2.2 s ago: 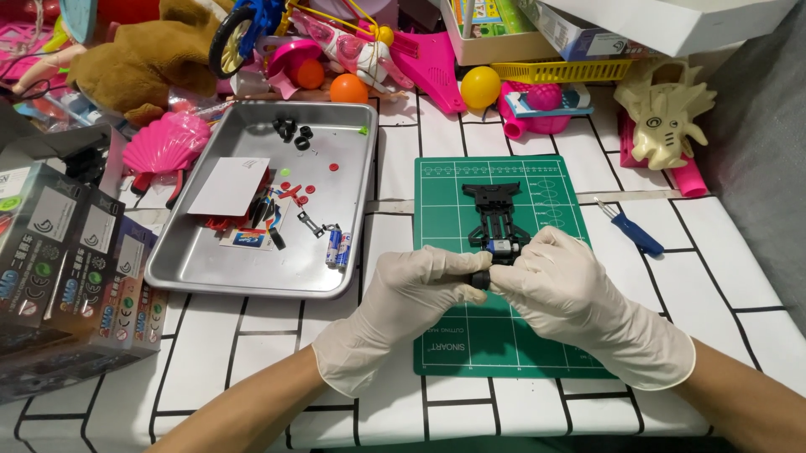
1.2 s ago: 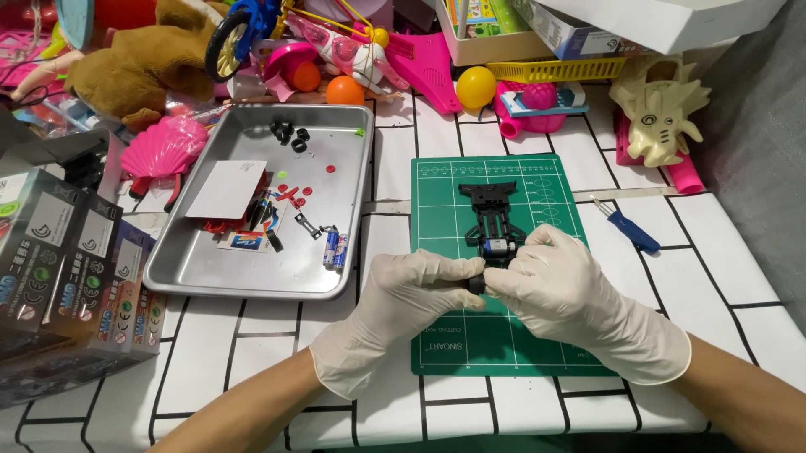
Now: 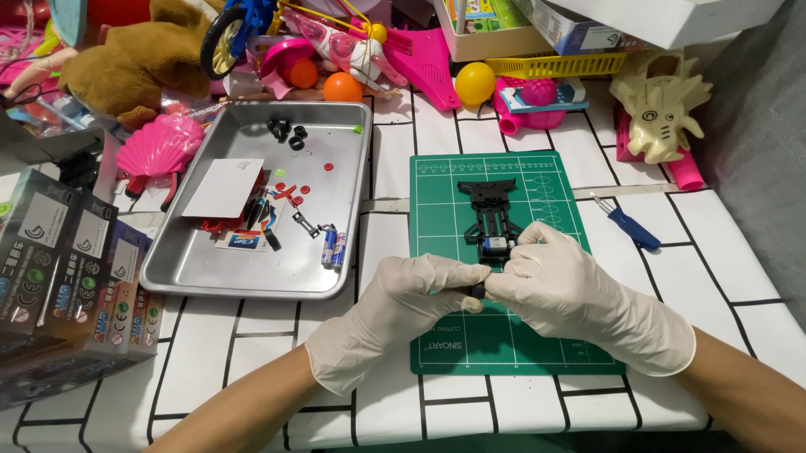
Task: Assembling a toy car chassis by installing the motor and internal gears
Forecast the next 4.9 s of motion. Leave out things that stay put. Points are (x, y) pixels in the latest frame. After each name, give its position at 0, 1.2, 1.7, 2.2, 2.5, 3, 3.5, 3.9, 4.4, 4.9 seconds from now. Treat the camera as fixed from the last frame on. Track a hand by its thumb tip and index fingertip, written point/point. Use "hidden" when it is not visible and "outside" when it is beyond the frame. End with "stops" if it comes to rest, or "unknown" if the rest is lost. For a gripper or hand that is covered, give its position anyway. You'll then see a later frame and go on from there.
thin metal axle: hidden hidden (502, 247) (508, 244) (511, 243) (538, 215) (532, 211) (529, 209) (538, 223) (536, 227)
black wheel with tire: (476, 289) (474, 283) (462, 244) (475, 258) (477, 262) (519, 235) hidden hidden hidden hidden
left hand: (486, 307)/(490, 271) (491, 298)/(491, 267) (476, 259)/(470, 223) (489, 275)/(483, 241) (487, 283)/(483, 246) (463, 242)/(461, 229) (349, 183)/(348, 159) (260, 220)/(260, 214) (246, 226)/(269, 233) (276, 182)/(276, 170)
right hand: (488, 283)/(491, 292) (484, 272)/(484, 285) (490, 259)/(480, 234) (479, 262)/(475, 246) (484, 261)/(484, 252) (516, 226)/(511, 218) (512, 230)/(500, 218) (551, 213)/(538, 215) stops

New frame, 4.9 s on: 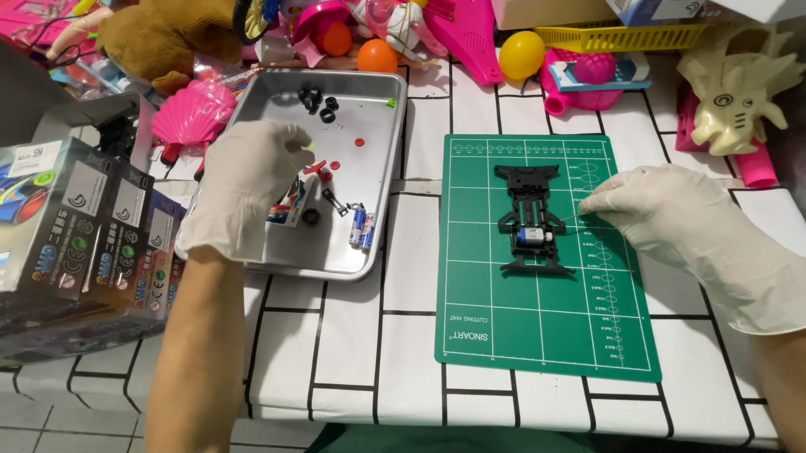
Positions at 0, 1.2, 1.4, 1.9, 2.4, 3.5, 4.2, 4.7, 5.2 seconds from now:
thin metal axle: (578, 218) (570, 246) (569, 244) (566, 253) (556, 259) (532, 260) (526, 260) (524, 259) (521, 252)
black wheel hub: hidden (423, 114) (499, 230) hidden hidden hidden hidden hidden hidden
left hand: (309, 157)/(309, 144) (426, 124)/(443, 111) (502, 243)/(515, 219) (494, 262)/(527, 234) (494, 266)/(518, 240) (489, 254)/(503, 228) (494, 260)/(501, 233) stops
right hand: (598, 209)/(583, 210) (599, 243)/(583, 246) (595, 238)/(587, 245) (592, 251)/(581, 257) (586, 253)/(577, 250) (571, 270)/(553, 253) (563, 270)/(550, 255) (560, 272)/(545, 252) (558, 266)/(545, 243)

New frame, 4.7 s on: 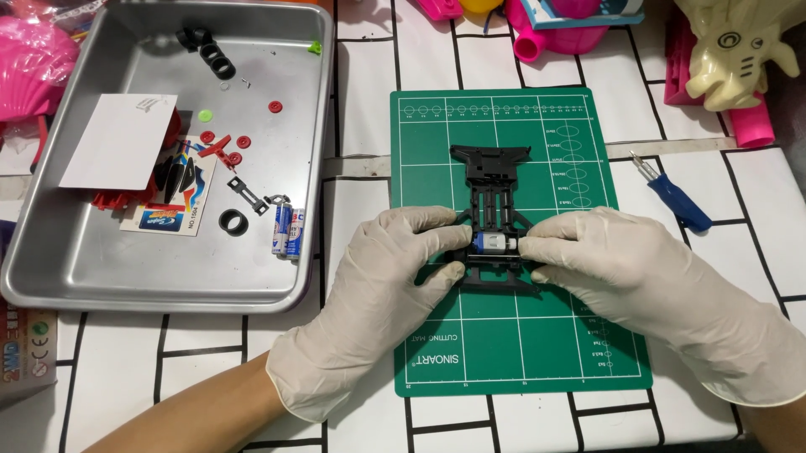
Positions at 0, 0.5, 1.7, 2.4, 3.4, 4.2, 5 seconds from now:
right hand: (538, 271)/(520, 248) (538, 272)/(523, 243) (533, 271)/(527, 244) (538, 262)/(531, 235) stops

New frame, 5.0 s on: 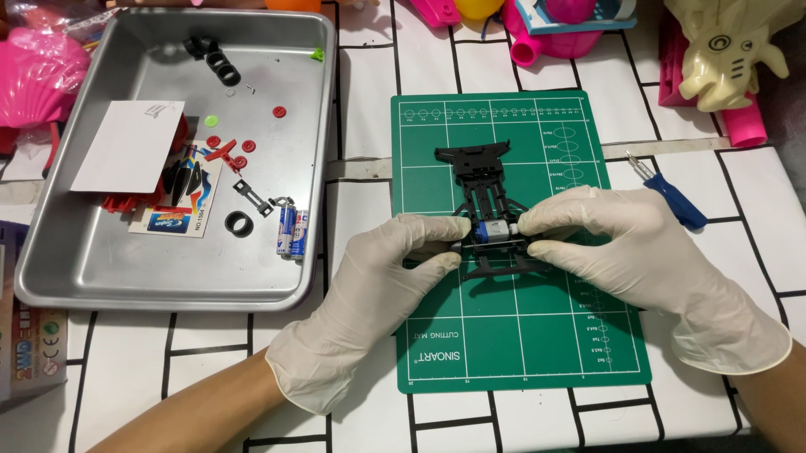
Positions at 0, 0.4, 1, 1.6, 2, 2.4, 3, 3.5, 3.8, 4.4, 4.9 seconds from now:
right hand: (532, 256)/(525, 228) (530, 258)/(523, 231) (524, 258)/(520, 232) (522, 259)/(519, 232) (518, 262)/(516, 234) (515, 266)/(515, 236) (513, 265)/(513, 234) (509, 265)/(513, 235) (509, 262)/(512, 237) (510, 256)/(512, 230) (553, 194)/(534, 163)

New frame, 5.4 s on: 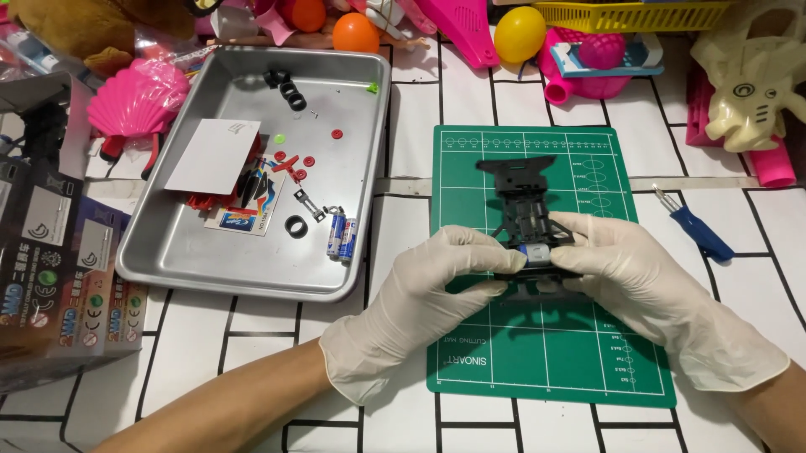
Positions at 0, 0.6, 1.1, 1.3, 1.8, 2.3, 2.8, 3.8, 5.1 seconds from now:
black toy car chassis with motor: (528, 224) (555, 230) (574, 211) (570, 210) (570, 211) (572, 204) (566, 210) (558, 220) (554, 225)
black wheel with tire: hidden hidden hidden hidden hidden (594, 231) (590, 241) (581, 263) (581, 270)
black wheel hub: hidden hidden (529, 260) (525, 260) (525, 262) (522, 253) (519, 261) (511, 271) (509, 275)
black rubber tire ring: (296, 225) (296, 225) (296, 224) (295, 224) (305, 204) (497, 262) (508, 264) (505, 270) (505, 275)
left hand: (502, 288)/(519, 264) (508, 300)/(531, 280) (350, 200)/(338, 199) (309, 237)/(301, 207) (313, 228)/(311, 201) (500, 284)/(509, 244) (506, 283)/(507, 246) (500, 292)/(499, 256) (501, 296)/(496, 266)
right hand: (547, 254)/(517, 224) (525, 293)/(527, 232) (540, 267)/(552, 202) (534, 265)/(549, 194) (533, 268)/(550, 199) (529, 262)/(548, 192) (523, 269)/(538, 199) (515, 280)/(529, 212) (512, 285)/(527, 225)

